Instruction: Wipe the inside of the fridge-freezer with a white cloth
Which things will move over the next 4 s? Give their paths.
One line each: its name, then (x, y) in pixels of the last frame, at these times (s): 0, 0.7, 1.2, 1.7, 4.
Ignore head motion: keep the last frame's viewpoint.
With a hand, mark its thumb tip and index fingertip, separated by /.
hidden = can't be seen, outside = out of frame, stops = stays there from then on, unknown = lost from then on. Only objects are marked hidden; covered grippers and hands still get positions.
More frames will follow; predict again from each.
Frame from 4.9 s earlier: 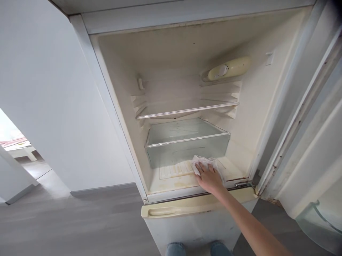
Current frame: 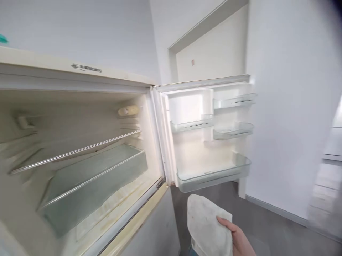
white cloth: (208, 225) hidden hidden (319, 90) hidden
fridge door with clear shelves: (206, 135) (206, 135) (206, 135) (205, 140) (215, 146)

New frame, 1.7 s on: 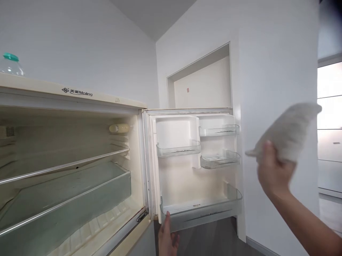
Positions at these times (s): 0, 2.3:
fridge door with clear shelves: (194, 167) (204, 174)
left hand: (167, 211)/(168, 217) (160, 216)/(162, 222)

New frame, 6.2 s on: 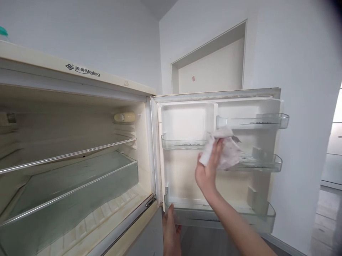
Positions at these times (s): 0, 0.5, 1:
white cloth: (223, 149) (175, 148) (180, 184)
right hand: (204, 155)/(221, 139) (164, 162)/(162, 142) (192, 170)/(175, 164)

